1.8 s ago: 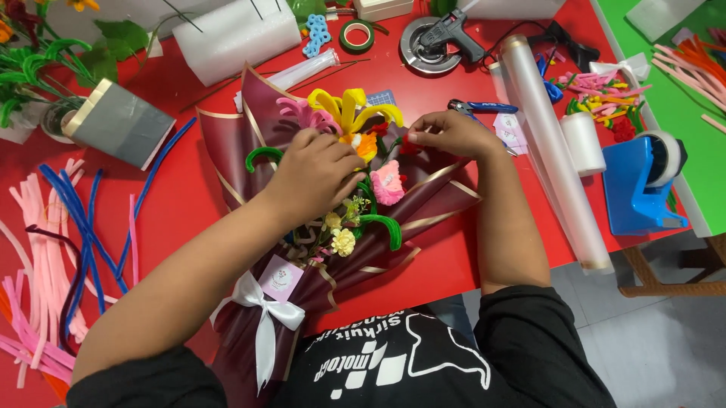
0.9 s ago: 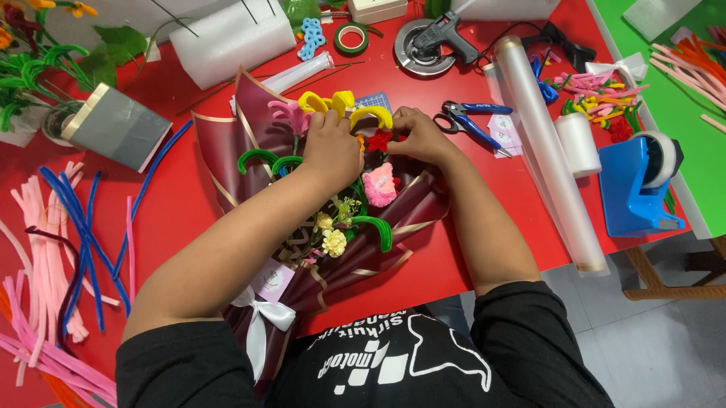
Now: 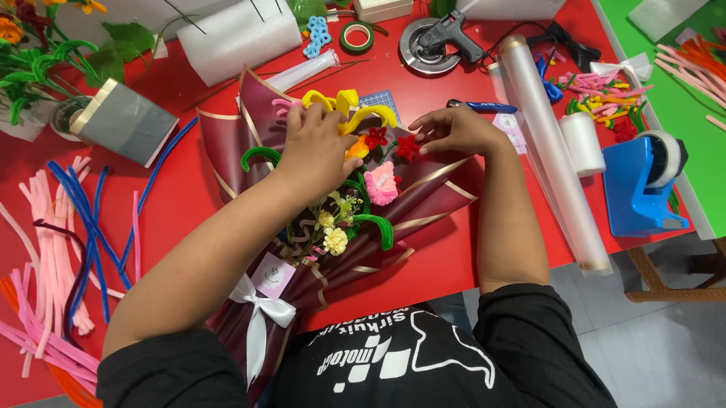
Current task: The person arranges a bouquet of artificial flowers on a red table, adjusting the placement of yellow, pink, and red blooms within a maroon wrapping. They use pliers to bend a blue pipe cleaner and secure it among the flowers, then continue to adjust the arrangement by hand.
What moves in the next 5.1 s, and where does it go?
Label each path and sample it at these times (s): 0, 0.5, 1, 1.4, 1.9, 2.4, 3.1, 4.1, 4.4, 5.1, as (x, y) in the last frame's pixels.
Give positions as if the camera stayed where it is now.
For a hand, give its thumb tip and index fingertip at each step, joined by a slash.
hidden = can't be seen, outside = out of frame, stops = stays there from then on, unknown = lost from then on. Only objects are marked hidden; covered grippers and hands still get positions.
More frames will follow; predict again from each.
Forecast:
left hand: (357, 162)/(349, 145) (350, 171)/(346, 153) (377, 210)/(382, 175) (372, 192)/(364, 190) (360, 198)/(355, 191) (356, 196)/(352, 195) (374, 210)/(362, 199) (341, 202)/(336, 194) (375, 176)/(367, 172) (385, 171)/(380, 169)
right hand: (420, 158)/(411, 133) (430, 127)/(427, 111) (411, 209)/(416, 195) (398, 193)/(403, 178) (406, 159)/(409, 163) (410, 166)/(410, 174) (407, 169)/(411, 175) (415, 168)/(410, 157) (413, 190)/(403, 168) (405, 175)/(401, 159)

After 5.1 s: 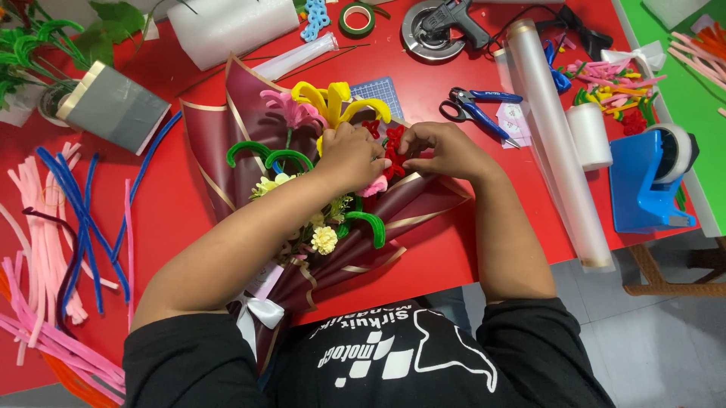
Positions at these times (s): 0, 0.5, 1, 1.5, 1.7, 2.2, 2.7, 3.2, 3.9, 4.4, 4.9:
left hand: (385, 164)/(380, 161) (385, 161)/(380, 163) (384, 161)/(381, 164) (386, 160)/(383, 167) (385, 162)/(382, 165) (382, 158)/(379, 155) (393, 142)/(387, 138) (394, 142)/(393, 139) (393, 134)/(393, 135) stops
right hand: (405, 169)/(402, 152) (403, 165)/(402, 157) (405, 163)/(408, 160) (409, 157)/(419, 162) (408, 157)/(418, 162) (417, 129)/(422, 127) (406, 141)/(409, 135) (404, 135)/(412, 136) (415, 131)/(428, 132) (410, 133)/(423, 136) (408, 131)/(431, 141)

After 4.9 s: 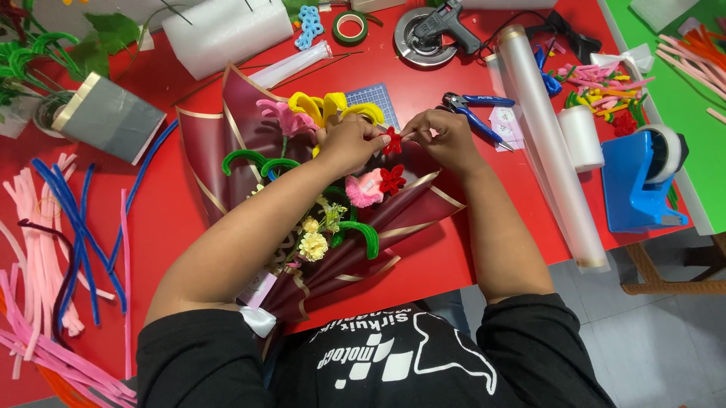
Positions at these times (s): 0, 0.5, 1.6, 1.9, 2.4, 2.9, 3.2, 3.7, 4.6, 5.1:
left hand: (389, 135)/(389, 140) (392, 137)/(388, 143) (389, 140)/(389, 137) (379, 143)/(380, 133) (382, 144)/(382, 141) (382, 143)/(378, 141) (380, 145)/(375, 138) (379, 154)/(375, 148) (376, 157)/(373, 144) (328, 174)/(325, 164)
right hand: (400, 136)/(423, 145) (394, 154)/(407, 143) (396, 152)/(396, 139) (405, 144)/(403, 134) (402, 149)/(402, 140) (400, 150)/(401, 141) (402, 146)/(404, 137) (400, 156)/(402, 148) (401, 160)/(402, 149) (410, 152)/(410, 145)

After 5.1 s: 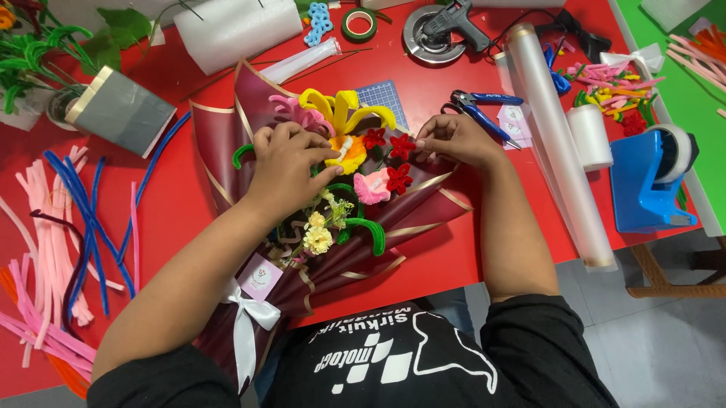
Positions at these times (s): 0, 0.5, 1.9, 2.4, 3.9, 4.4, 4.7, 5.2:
left hand: (337, 168)/(334, 158) (349, 175)/(345, 165) (366, 165)/(369, 153) (369, 162)/(366, 155) (371, 152)/(364, 150) stops
right hand: (419, 147)/(418, 140) (429, 126)/(429, 122) (387, 158)/(382, 147) (386, 153)/(382, 144) (384, 144)/(379, 141) (383, 142)/(379, 138) (383, 141)/(381, 138) (383, 148)/(384, 132)

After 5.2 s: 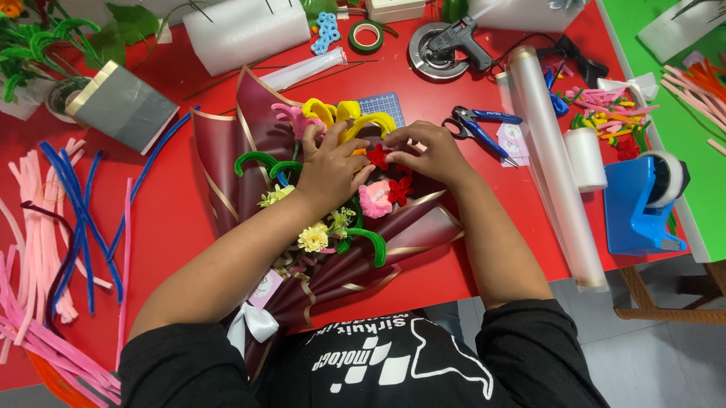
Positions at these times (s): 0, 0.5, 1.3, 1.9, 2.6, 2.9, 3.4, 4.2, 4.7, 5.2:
flower bouquet in maroon wrapping: (310, 215) (309, 215) (310, 214) (311, 215) (308, 220) (308, 220) (308, 220) (305, 219) (303, 222) (293, 210)
left hand: (371, 165)/(365, 163) (371, 167)/(366, 165) (365, 157)/(371, 147) (365, 159)/(368, 152) (321, 183)/(320, 138) (195, 306)/(171, 272) (155, 382)/(145, 356) (251, 377)/(190, 342) (261, 367)/(194, 342) (176, 334)/(135, 288)
right hand: (383, 159)/(385, 143) (383, 167)/(389, 161) (385, 167)/(390, 158) (387, 161)/(389, 160) (456, 112)/(447, 110) (545, 108)/(532, 113) (494, 212)/(495, 203) (475, 213)/(477, 204) stops

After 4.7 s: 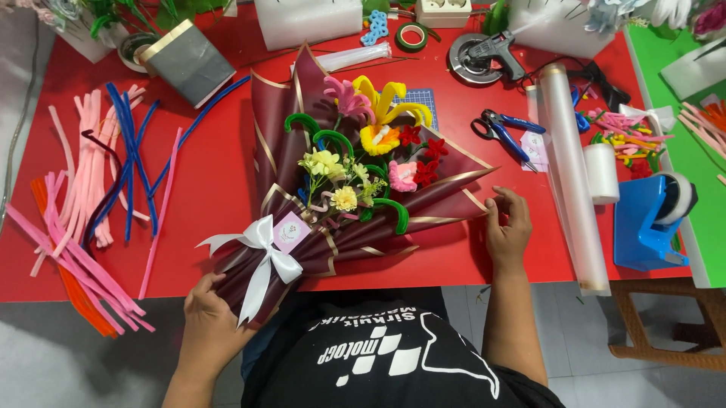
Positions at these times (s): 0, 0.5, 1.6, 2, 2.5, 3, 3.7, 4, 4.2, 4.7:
flower bouquet in maroon wrapping: (326, 197) (318, 185) (307, 186) (309, 195) stops
left hand: (273, 316)/(218, 279) (199, 274)/(175, 219) (314, 279)/(297, 255) (372, 276)/(374, 245) (382, 233)/(380, 221) (410, 220)/(400, 211) (415, 211)/(416, 201) (417, 219)/(419, 213) (418, 218)/(419, 213) (417, 212)/(419, 208)
right hand: (490, 201)/(493, 190) (491, 202)/(495, 192) (466, 240)/(461, 223) (439, 267)/(442, 263) (427, 222)/(427, 211) (416, 228)/(416, 212) (427, 219)/(437, 199) (427, 223)/(439, 204) stops

